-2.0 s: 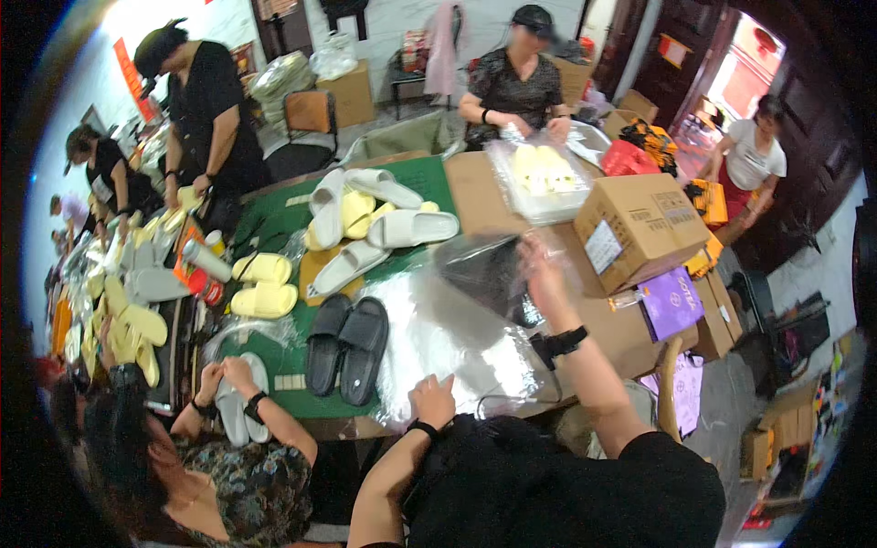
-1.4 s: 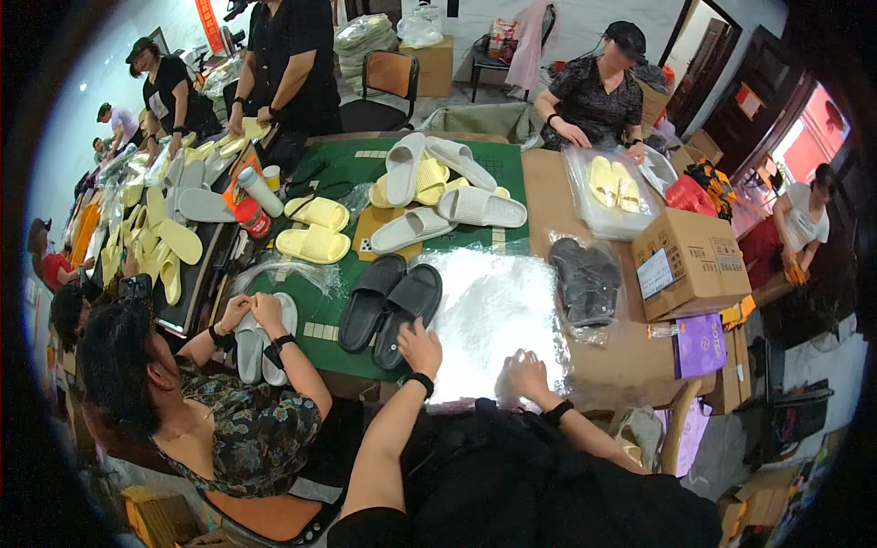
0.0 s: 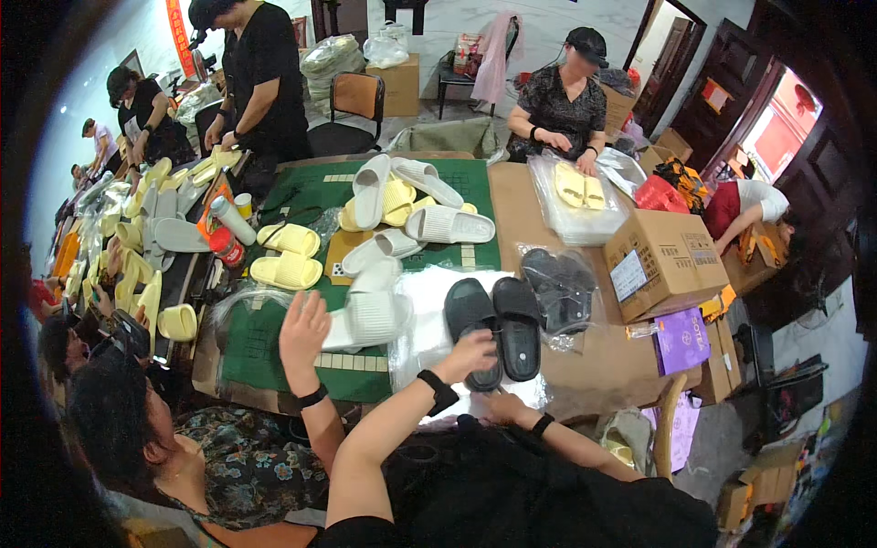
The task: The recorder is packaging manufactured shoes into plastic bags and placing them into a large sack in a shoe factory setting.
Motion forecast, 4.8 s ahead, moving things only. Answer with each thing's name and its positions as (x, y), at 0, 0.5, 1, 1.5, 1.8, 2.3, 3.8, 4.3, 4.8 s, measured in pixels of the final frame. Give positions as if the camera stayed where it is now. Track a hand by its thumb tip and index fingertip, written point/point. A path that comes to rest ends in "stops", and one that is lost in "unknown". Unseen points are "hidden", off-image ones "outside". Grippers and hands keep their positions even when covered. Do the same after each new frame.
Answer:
pair of black slippers: (493, 329) (497, 327) (483, 318) (538, 353) (540, 361) (533, 363) (519, 357) (488, 365) (503, 371)
left hand: (493, 344)/(493, 334) (447, 400)/(455, 382) (450, 406)/(453, 384) (433, 371)/(426, 350) (437, 351)/(433, 330) (423, 342)/(385, 333) (422, 348)/(396, 333) (463, 404)/(470, 394) (456, 386)/(446, 361)
right hand: (482, 417)/(477, 397) (490, 352)/(493, 337) (483, 332)/(495, 316) (553, 364)/(555, 351) (556, 373)/(556, 363) (548, 374)/(552, 365) (531, 372)/(536, 363) (516, 374)/(512, 364) (526, 382)/(520, 372)

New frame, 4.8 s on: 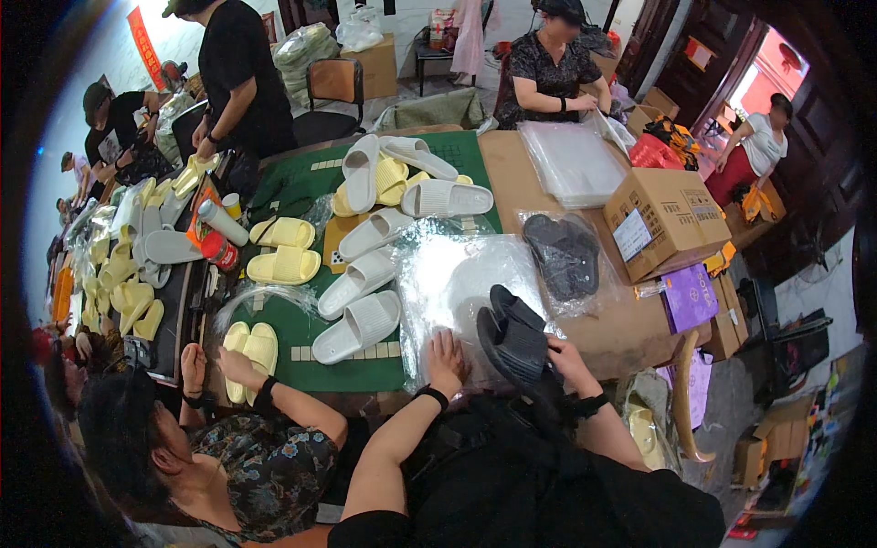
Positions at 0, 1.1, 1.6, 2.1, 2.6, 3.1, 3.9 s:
pair of black slippers: (518, 342) (518, 357) (523, 335) (524, 299) (507, 297) (503, 312) (514, 310)
clear plastic bag: (469, 304) (476, 306) (481, 308) (499, 301) (503, 277) (501, 292) (511, 315)
left hand: (469, 363)/(457, 339) (462, 333)/(460, 325) (496, 353)/(510, 333) (517, 373)/(534, 353) (484, 349)/(488, 327) (480, 341)/(461, 328) (490, 368)/(487, 366)
right hand: (541, 352)/(534, 342) (542, 361)/(537, 354) (530, 360)/(532, 350) (524, 319)/(530, 312) (512, 323)/(519, 311) (508, 337)/(517, 324) (508, 323)/(513, 305)

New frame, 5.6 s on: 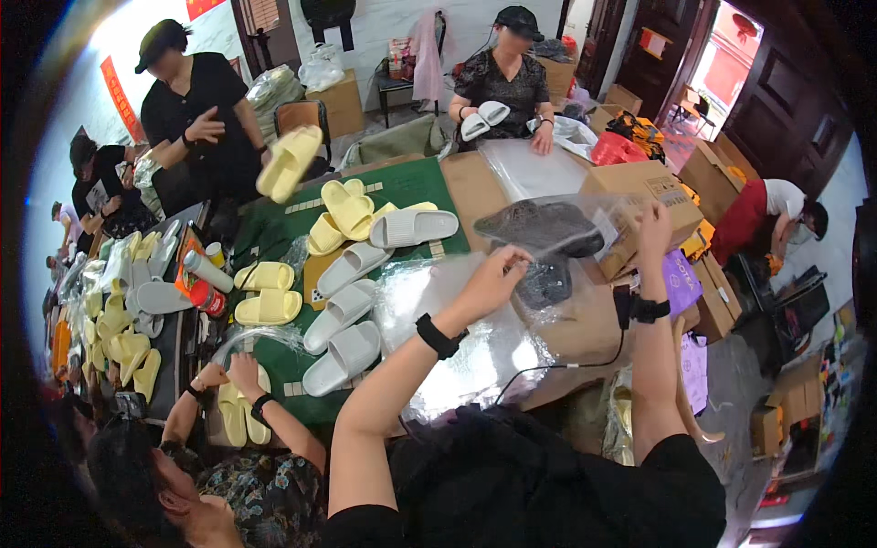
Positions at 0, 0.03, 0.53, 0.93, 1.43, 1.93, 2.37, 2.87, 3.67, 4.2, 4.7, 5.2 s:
pair of black slippers: (540, 229) (542, 230) (523, 253) stops
clear plastic bag: (555, 236) (557, 237) (533, 260) stops
left hand: (521, 263)/(525, 260) (522, 265)/(526, 260) (523, 264)/(526, 253) (513, 303)/(523, 288) (499, 306)/(511, 287) (541, 368)/(537, 353) (486, 302)/(491, 305) (465, 281)/(462, 276) (344, 346)/(345, 329) (355, 335)/(356, 317) (353, 328)/(337, 323) (354, 312)/(350, 310)
right hand: (640, 199)/(634, 200) (638, 211)/(637, 209) (450, 373)/(436, 333) (427, 389)/(418, 364) (452, 362)/(442, 334) (460, 262)/(455, 249) (469, 274)/(459, 266) (407, 419)/(389, 391) (466, 386)/(463, 363) (487, 407)/(487, 380) (486, 403)/(487, 378) (483, 402)/(473, 382)

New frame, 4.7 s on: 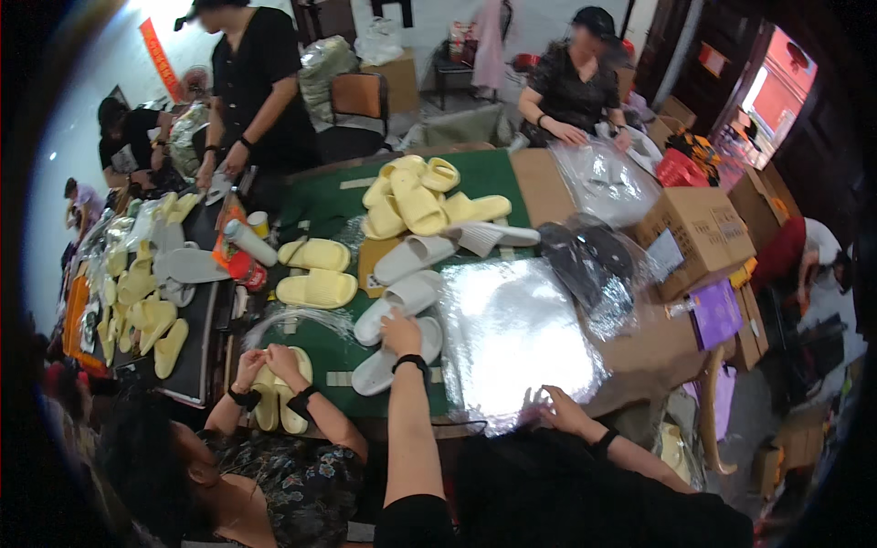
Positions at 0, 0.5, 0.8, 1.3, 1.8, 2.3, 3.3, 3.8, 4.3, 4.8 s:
pair of light gray slippers: (397, 330) (396, 326) (408, 321) (504, 336) (538, 345) (533, 353) (532, 338) (532, 333) (546, 356) (592, 374)
clear plastic bag: hidden hidden hidden hidden hidden hidden hidden hidden (485, 348) (501, 339)
left hand: (411, 318)/(394, 311) (416, 303)/(411, 299) (416, 292)/(408, 288) (485, 299)/(477, 298) (524, 377)/(522, 374) (514, 397)/(501, 371) (506, 400)/(504, 380) (509, 400)/(504, 382) (524, 405)/(522, 384) (522, 400)/(531, 383)
right hand: (540, 411)/(544, 387) (534, 409)/(527, 388) (529, 407)/(520, 389) (528, 405)/(520, 400) (544, 380)/(534, 368) (516, 358)/(512, 327) (510, 341)/(511, 313) (514, 320)/(523, 308) (550, 337)/(543, 329) (596, 365)/(587, 358)

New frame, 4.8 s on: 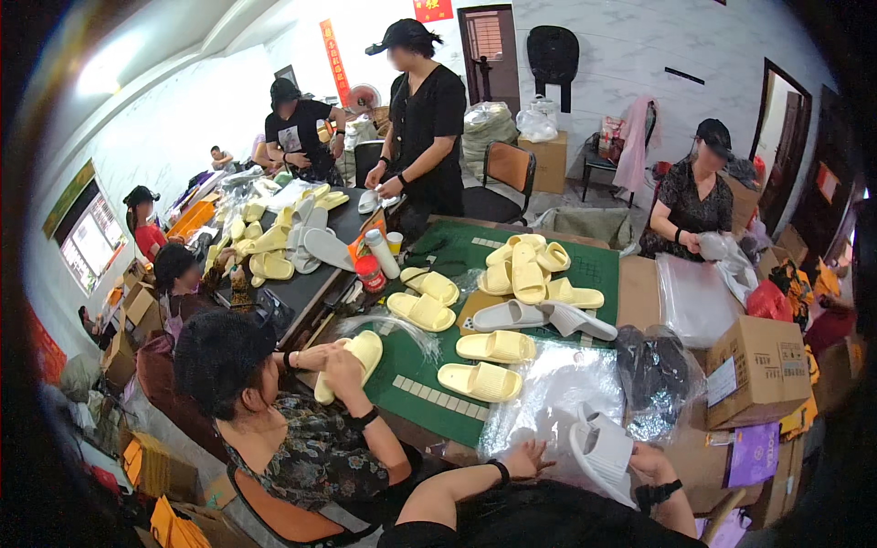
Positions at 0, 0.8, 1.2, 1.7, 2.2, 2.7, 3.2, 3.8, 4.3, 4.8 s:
pair of light gray slippers: (603, 455) (590, 468) (591, 477) (596, 480) (612, 481) (589, 484) (589, 479) (606, 446) (598, 406) (589, 420)
clear plastic bag: (548, 408) (557, 407) (561, 410) (565, 406) (566, 407) (560, 409) (563, 406) (578, 412) (587, 396) (580, 407)
left hand: (541, 469)/(556, 457) (534, 463)/(549, 450) (539, 450)/(543, 444) (563, 427)/(563, 423) (556, 452)/(559, 444) (542, 449)/(547, 440) (552, 429)/(552, 429) (573, 445)/(581, 435) (579, 474)/(597, 463) (545, 451)/(534, 424)
right hand: (617, 460)/(612, 451) (608, 472)/(600, 464) (609, 475)/(599, 466) (613, 487)/(604, 476) (627, 484)/(618, 477) (603, 486)/(593, 482) (602, 478)/(593, 475) (591, 463)/(596, 452) (580, 435)/(590, 425) (581, 424)/(588, 424)

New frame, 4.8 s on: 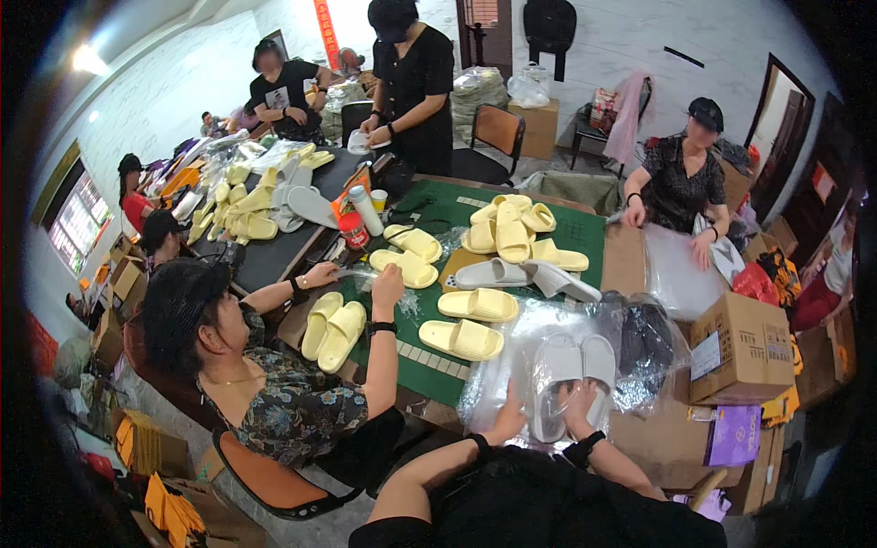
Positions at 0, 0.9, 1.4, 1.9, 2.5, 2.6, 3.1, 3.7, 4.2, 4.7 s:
pair of black slippers: (637, 338) (637, 338) (637, 338) (637, 338) (637, 338) (637, 338) (637, 338) (637, 338) (637, 338) (638, 368)
pair of light gray slippers: (571, 384) (556, 363) (575, 344) (594, 370) (660, 309) (650, 329) (653, 330) (636, 334) (625, 334) (652, 355)
clear plastic bag: (562, 370) (552, 369) (580, 351) (597, 374) (660, 318) (649, 338) (651, 338) (635, 341) (627, 341) (649, 361)
left hand: (526, 414)/(515, 386) (532, 383)/(541, 382) (535, 352)/(537, 344) (558, 389)/(572, 376) (572, 403)/(571, 403) (552, 434)/(550, 429) (530, 448)/(532, 442) (530, 448)/(533, 444) (522, 466)/(532, 450) (523, 460)/(538, 448)
right hand: (563, 387)/(571, 387) (570, 396)/(584, 372) (619, 386)/(619, 381) (593, 404)/(624, 354) (657, 345)/(660, 335) (649, 366)/(652, 357) (656, 366)/(672, 360) (657, 371)/(661, 376) (643, 376)/(640, 378) (664, 388)/(664, 389)

